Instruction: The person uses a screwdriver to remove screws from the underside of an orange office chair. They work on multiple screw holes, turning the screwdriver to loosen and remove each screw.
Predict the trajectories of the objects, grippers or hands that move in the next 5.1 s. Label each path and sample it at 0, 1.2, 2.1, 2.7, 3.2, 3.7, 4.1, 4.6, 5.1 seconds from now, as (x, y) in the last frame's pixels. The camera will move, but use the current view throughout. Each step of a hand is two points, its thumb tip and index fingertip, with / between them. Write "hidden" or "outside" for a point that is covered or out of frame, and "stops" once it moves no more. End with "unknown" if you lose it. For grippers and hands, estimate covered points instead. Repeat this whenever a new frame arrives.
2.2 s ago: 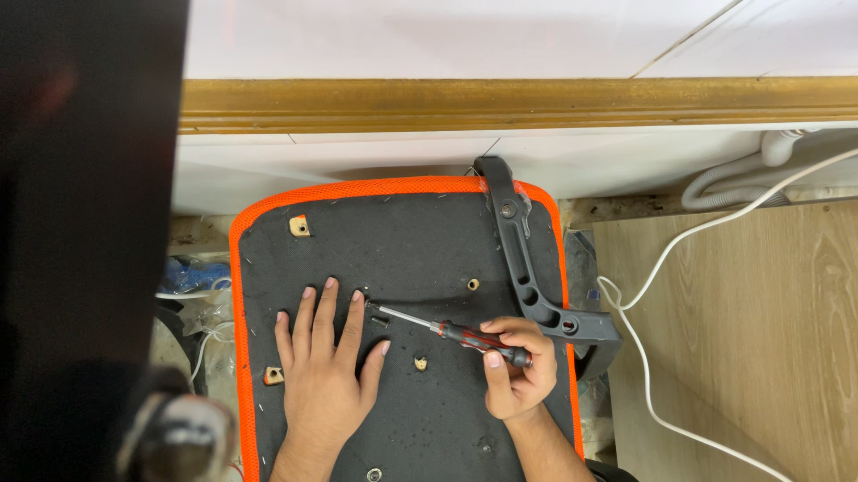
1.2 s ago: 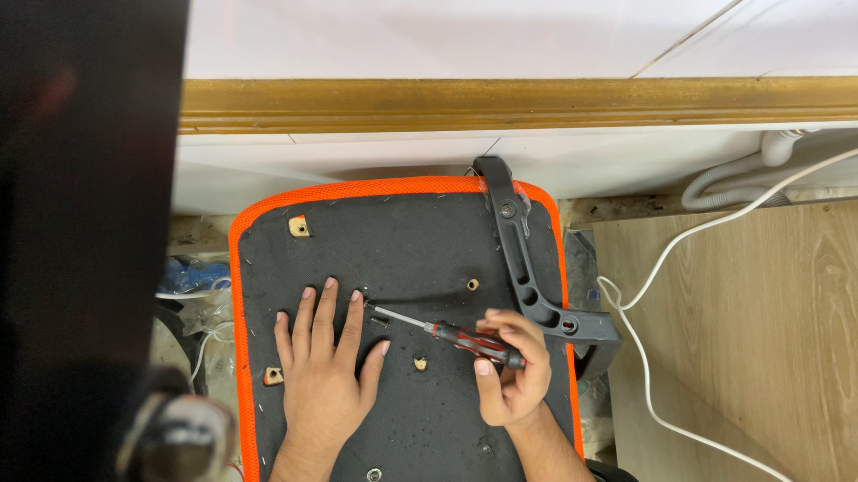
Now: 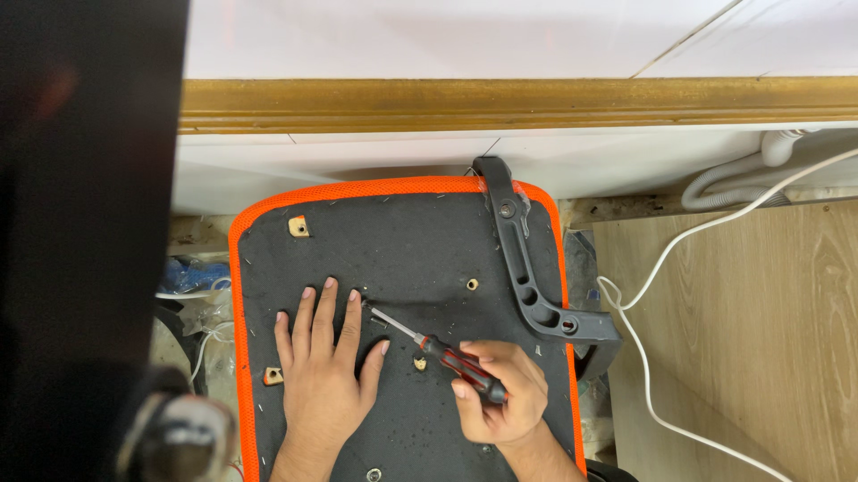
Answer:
red and black screwdriver: (438, 351) (424, 362) (424, 345) (456, 341) (452, 346) (451, 341) (441, 348) (434, 354) (434, 356)
right hand: (458, 378)/(487, 360) (436, 395)/(453, 379) (446, 375)/(472, 352) (487, 367)/(521, 347) (482, 369)/(511, 352) (483, 368)/(504, 349) (463, 376)/(490, 357) (447, 383)/(473, 366) (451, 387)/(485, 370)

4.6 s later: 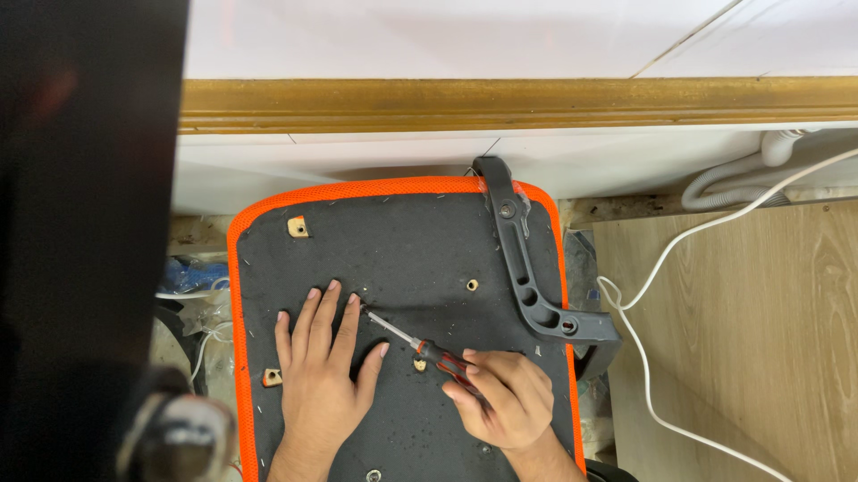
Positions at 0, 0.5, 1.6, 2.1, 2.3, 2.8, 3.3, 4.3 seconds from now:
red and black screwdriver: (433, 353) (433, 355) (432, 357) (452, 339) (453, 342) (443, 348) (444, 345) (472, 355)
left hand: (382, 346)/(353, 300) (384, 347)/(352, 302) (387, 350)/(351, 304) (392, 352)/(354, 303) (394, 353)/(357, 306) (391, 356)/(350, 309) (391, 359)/(355, 312) (391, 359)/(364, 314)
right hand: (446, 382)/(472, 365) (450, 386)/(483, 369) (452, 396)/(484, 381) (481, 364)/(524, 339) (481, 366)/(525, 340) (464, 377)/(500, 347) (463, 374)/(497, 347) (504, 380)/(544, 357)

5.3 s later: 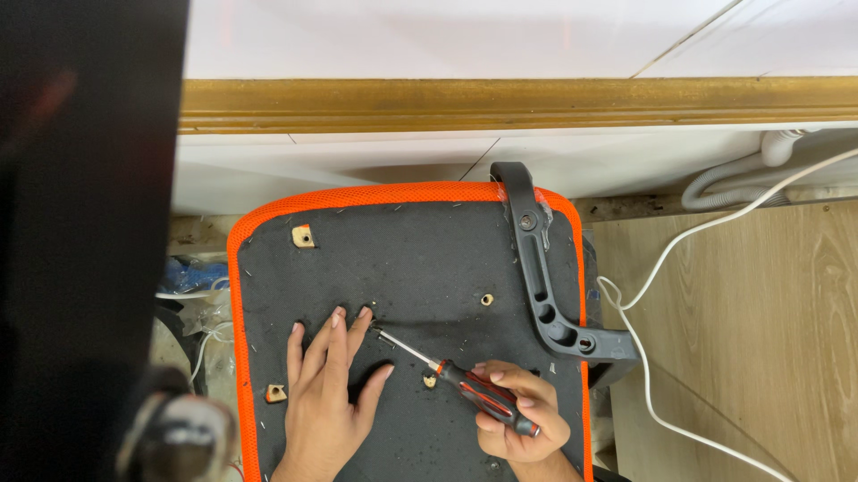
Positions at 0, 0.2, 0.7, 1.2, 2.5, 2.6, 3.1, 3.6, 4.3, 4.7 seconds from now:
red and black screwdriver: (457, 376) (457, 375) (443, 389) (450, 380) (440, 377) (438, 379) (438, 378) (438, 374) stops
right hand: (481, 417)/(526, 399) (480, 416)/(522, 399) (452, 428)/(475, 431) (464, 414)/(484, 417) (448, 416)/(476, 407) (453, 420)/(473, 412) (448, 418)/(474, 401) (454, 413)/(486, 398) (450, 409)/(485, 394) (452, 410)/(493, 388)

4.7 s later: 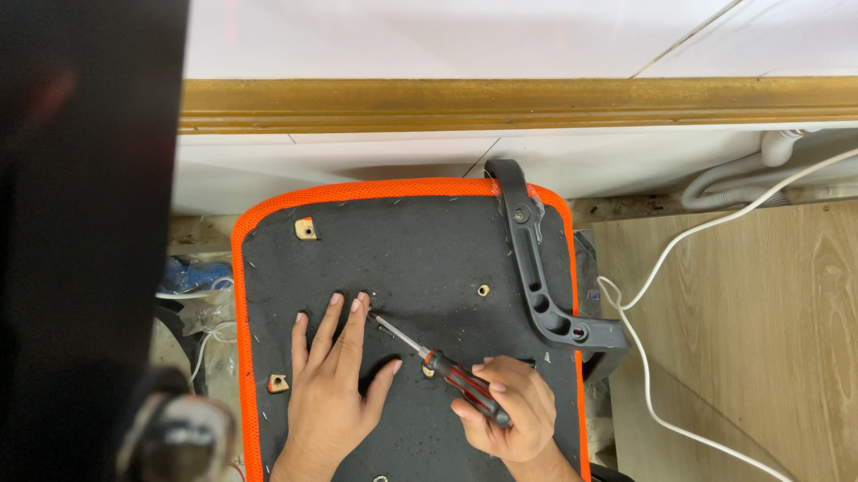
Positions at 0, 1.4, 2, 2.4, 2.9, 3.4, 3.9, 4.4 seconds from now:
left hand: (395, 362)/(353, 300) (395, 362)/(354, 300) (387, 357)/(353, 306) (381, 358)/(352, 308) (386, 363)/(356, 314) (364, 352)/(349, 316) stops
right hand: (453, 405)/(493, 383) (456, 396)/(493, 381) (459, 396)/(499, 375) (459, 399)/(489, 387) (464, 408)/(493, 401) (465, 408)/(488, 402) (464, 407)/(487, 399) (467, 416)/(493, 406)

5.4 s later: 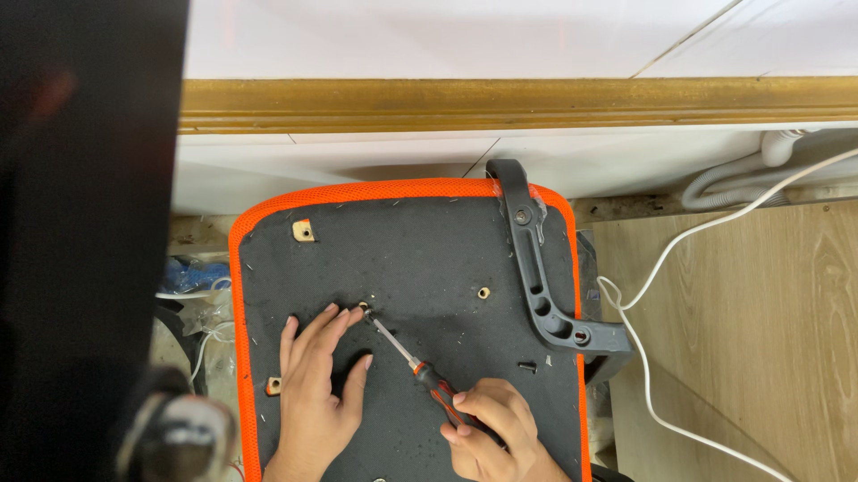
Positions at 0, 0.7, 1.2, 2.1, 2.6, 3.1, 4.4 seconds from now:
left hand: (365, 358)/(345, 311) (387, 358)/(359, 308) stops
right hand: (449, 424)/(462, 421) (462, 411)/(492, 396) (457, 407)/(492, 390) (448, 424)/(478, 402) (441, 418)/(476, 404) (453, 413)/(485, 395) (457, 435)/(489, 404)

